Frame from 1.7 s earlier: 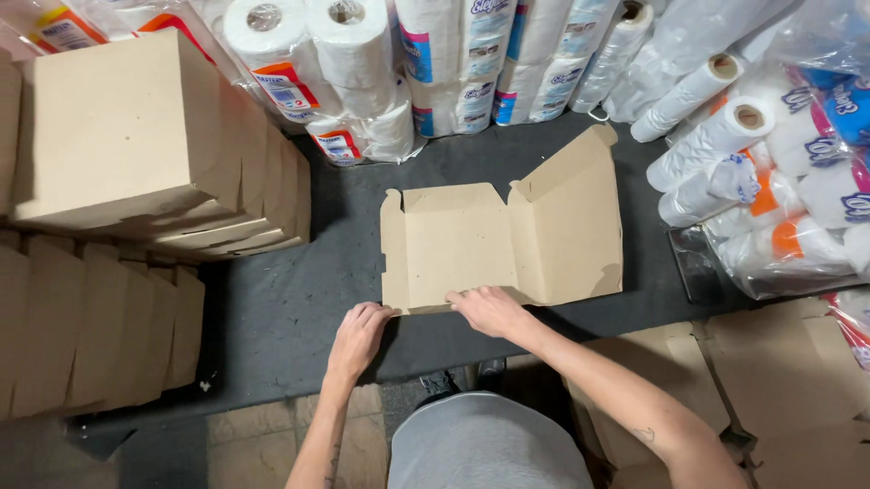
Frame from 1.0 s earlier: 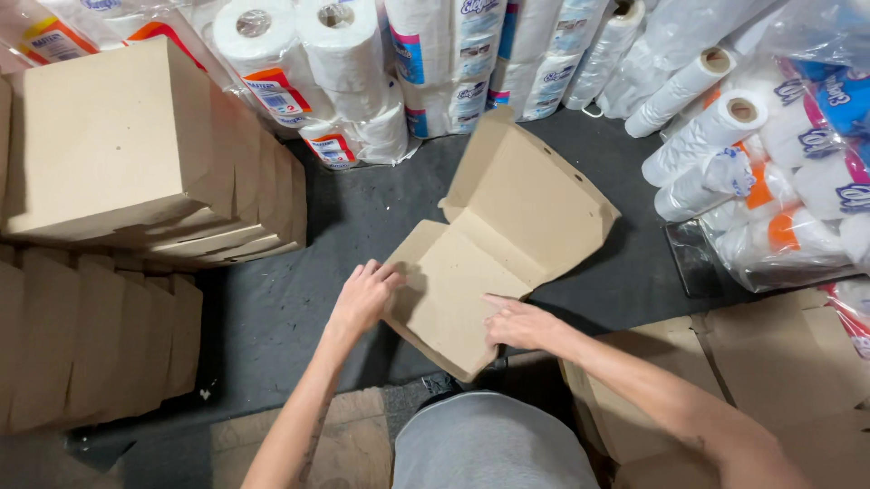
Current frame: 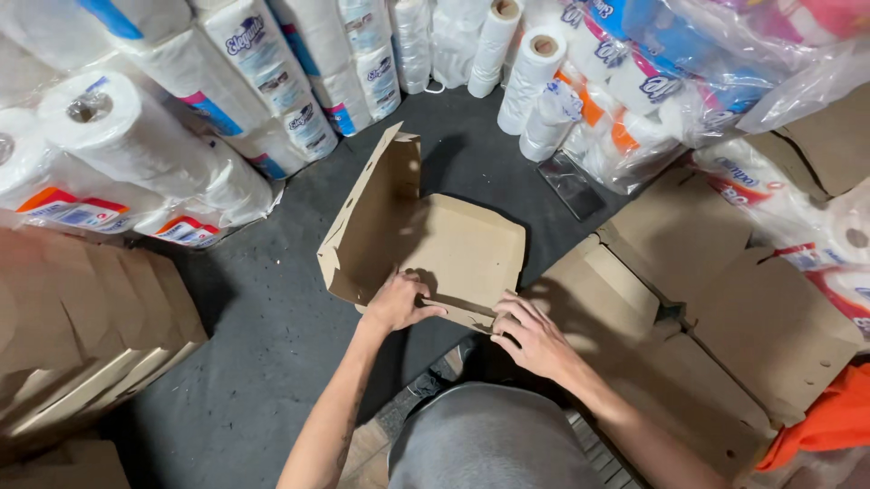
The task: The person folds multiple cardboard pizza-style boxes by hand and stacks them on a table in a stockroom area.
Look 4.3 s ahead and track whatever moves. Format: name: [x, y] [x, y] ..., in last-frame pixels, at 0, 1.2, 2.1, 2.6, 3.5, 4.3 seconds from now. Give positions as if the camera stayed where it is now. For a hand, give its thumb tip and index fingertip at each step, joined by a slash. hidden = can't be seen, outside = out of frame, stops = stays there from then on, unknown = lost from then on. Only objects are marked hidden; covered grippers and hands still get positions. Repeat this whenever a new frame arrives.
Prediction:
brown cardboard pizza box: [419, 244] [387, 258] [381, 258] [326, 238] [331, 231] [321, 235]
left hand: [444, 313]/[429, 300] [364, 323]/[365, 325] [321, 390]/[322, 378] [386, 403]/[366, 349] [343, 356]/[336, 356] [332, 374]/[325, 357]
right hand: [493, 343]/[498, 335] [421, 315]/[418, 305] [435, 265]/[436, 285] [449, 296]/[410, 298] [426, 305]/[432, 302] [398, 288]/[399, 271]

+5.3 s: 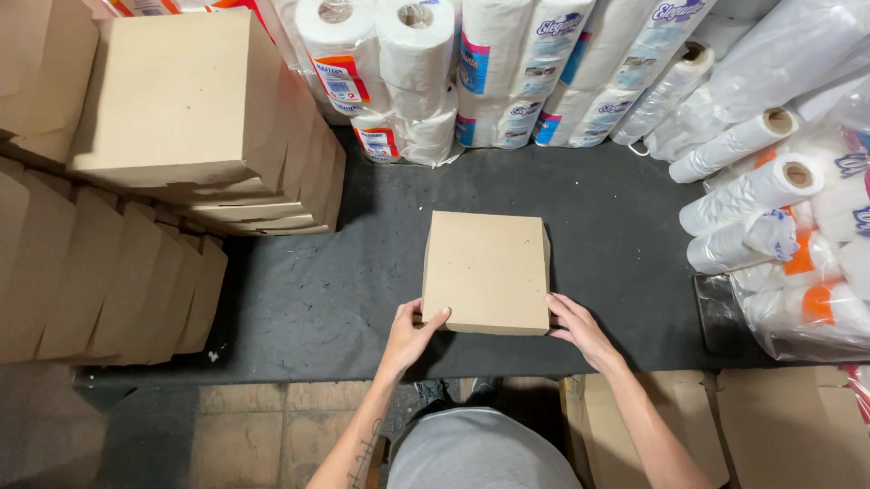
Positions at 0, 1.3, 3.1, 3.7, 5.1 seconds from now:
brown cardboard pizza box: [487, 272] [223, 104] hidden hidden [201, 50]
brown cardboard pizza box: [650, 455] hidden outside [768, 343] [555, 283]
left hand: [444, 306]/[428, 300] [145, 207]/[140, 223] [386, 188]/[369, 185] [526, 415]/[529, 409] [535, 332]/[532, 326]
right hand: [542, 297]/[544, 291] [500, 339]/[489, 314] [659, 463]/[646, 461] [767, 423]/[723, 382] [567, 343]/[559, 316]

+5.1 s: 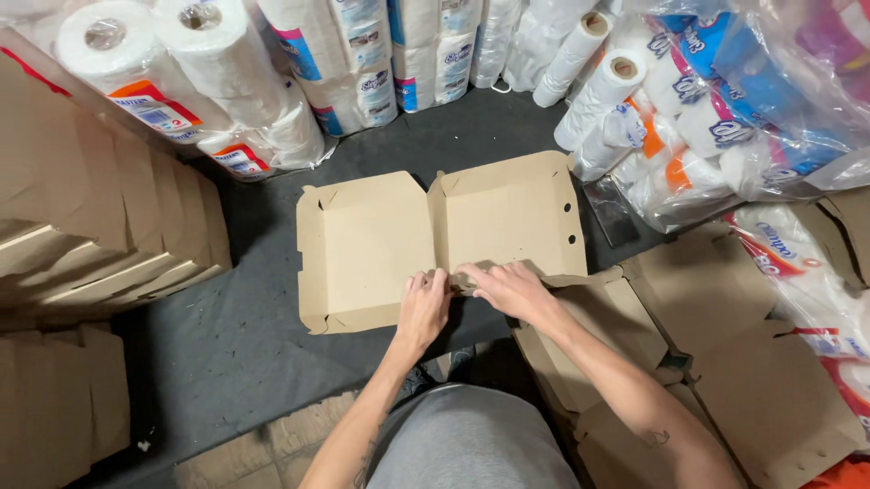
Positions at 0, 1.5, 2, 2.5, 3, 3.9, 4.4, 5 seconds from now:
brown cardboard pizza box: [438, 244] [443, 239] [412, 232] [418, 224] [420, 221] [423, 223] [426, 225] [416, 231]
left hand: [451, 294]/[444, 291] [347, 302]/[354, 290] [385, 319]/[410, 302] [431, 308]/[425, 295] [462, 286]/[449, 284] [460, 285]/[445, 285] [382, 279]/[385, 278] [370, 299]/[383, 280]
right hand: [477, 294]/[462, 272] [436, 315]/[441, 320] [507, 260]/[488, 248] [487, 340]/[496, 334] [511, 318]/[522, 315] [507, 300]/[516, 308] [505, 301]/[492, 279] [420, 284]/[425, 282]

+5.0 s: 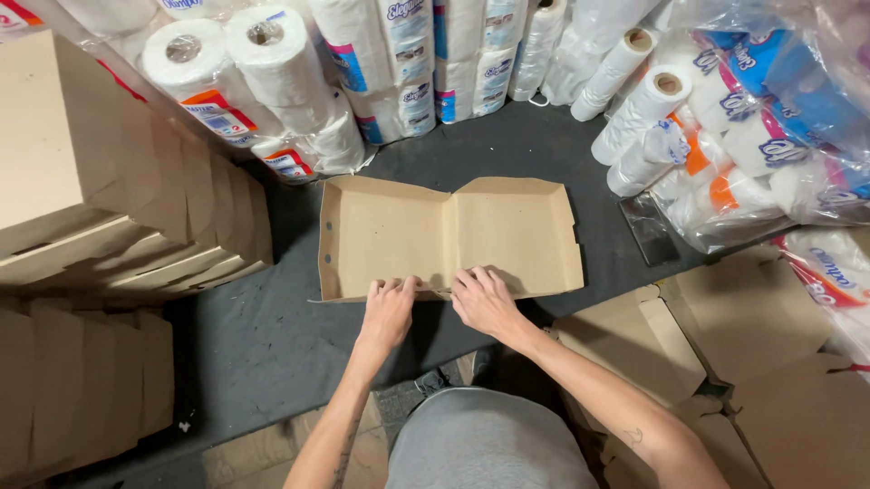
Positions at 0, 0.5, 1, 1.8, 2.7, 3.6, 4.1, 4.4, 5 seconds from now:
brown cardboard pizza box: [451, 242] [445, 242] [443, 243] [427, 201] [428, 197] [426, 197] [423, 200] [421, 234] [429, 259]
left hand: [403, 305]/[416, 287] [406, 305]/[415, 291] [368, 320]/[363, 309] [401, 350]/[418, 322] [375, 306]/[373, 293] [387, 306]/[386, 299] [383, 318]/[387, 314] [378, 318]/[385, 309] [405, 299]/[383, 295]
right hand: [453, 293]/[457, 292] [442, 297]/[448, 292] [458, 341]/[458, 319] [517, 305]/[485, 297] [482, 297]/[489, 299] [484, 299]/[493, 303] [473, 215]/[484, 184] [487, 244]/[482, 213] [478, 280]/[489, 270]

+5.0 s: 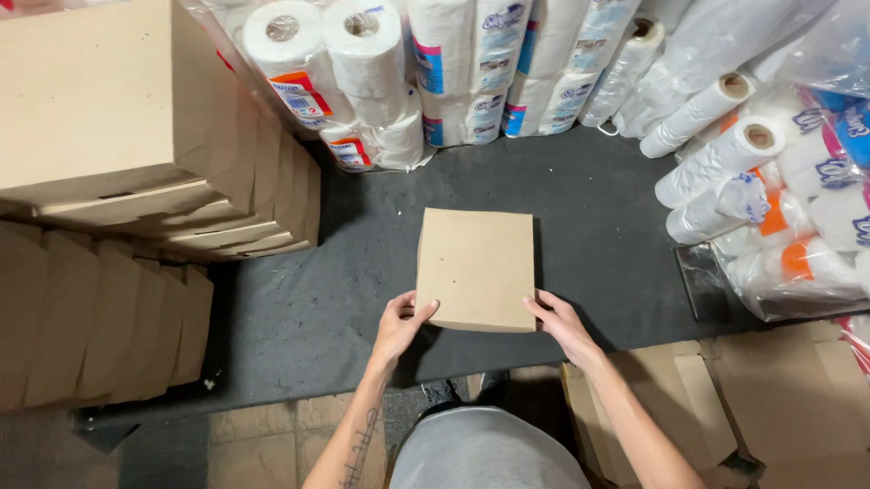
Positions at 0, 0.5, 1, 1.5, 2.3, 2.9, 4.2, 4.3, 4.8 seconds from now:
brown cardboard pizza box: [476, 269] [323, 193] [228, 81] stops
brown cardboard pizza box: [655, 446] [655, 446] [655, 446] [655, 446] outside outside [536, 242] [535, 242] [559, 240]
left hand: [442, 304]/[419, 295] [243, 282]/[213, 269] [191, 192]/[99, 184] [195, 131]/[116, 105] [505, 367]/[502, 353] [502, 371]/[499, 359] [477, 363]/[482, 352] [479, 351]/[489, 343] [508, 312]/[503, 312]
right hand: [520, 299]/[530, 290] [490, 343]/[488, 283] [505, 355]/[493, 335] [551, 409]/[563, 414] [632, 450]/[640, 439] outside [494, 334]/[469, 300] [529, 341]/[501, 303] [561, 311]/[561, 301]

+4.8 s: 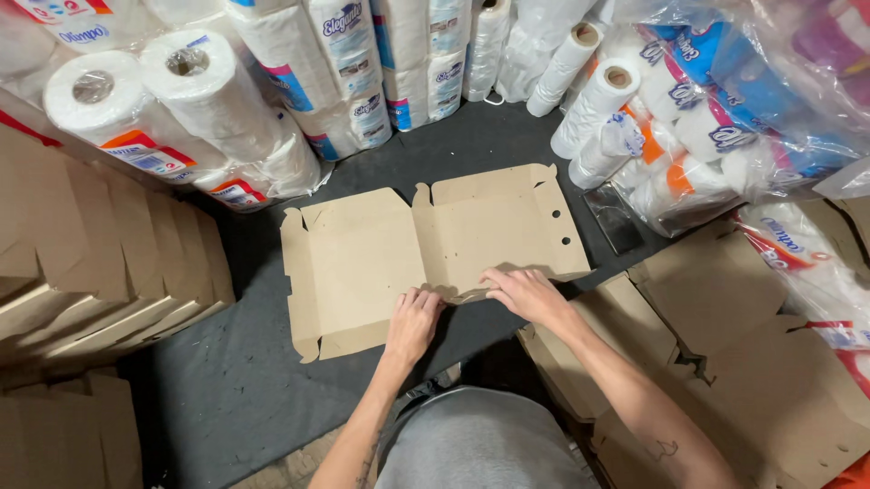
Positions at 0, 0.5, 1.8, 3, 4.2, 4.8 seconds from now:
brown cardboard pizza box: [424, 255] [441, 249] [452, 241] [440, 230] [434, 243] [417, 255]
left hand: [443, 308]/[437, 309] [446, 332]/[428, 310] [357, 339]/[362, 335] [449, 310]/[432, 286] [399, 323]/[405, 303] [381, 313]/[385, 303]
right hand: [488, 293]/[485, 283] [475, 287]/[474, 291] [410, 309]/[402, 313] [523, 331]/[489, 311] [546, 310]/[548, 286] [424, 306]/[436, 306]

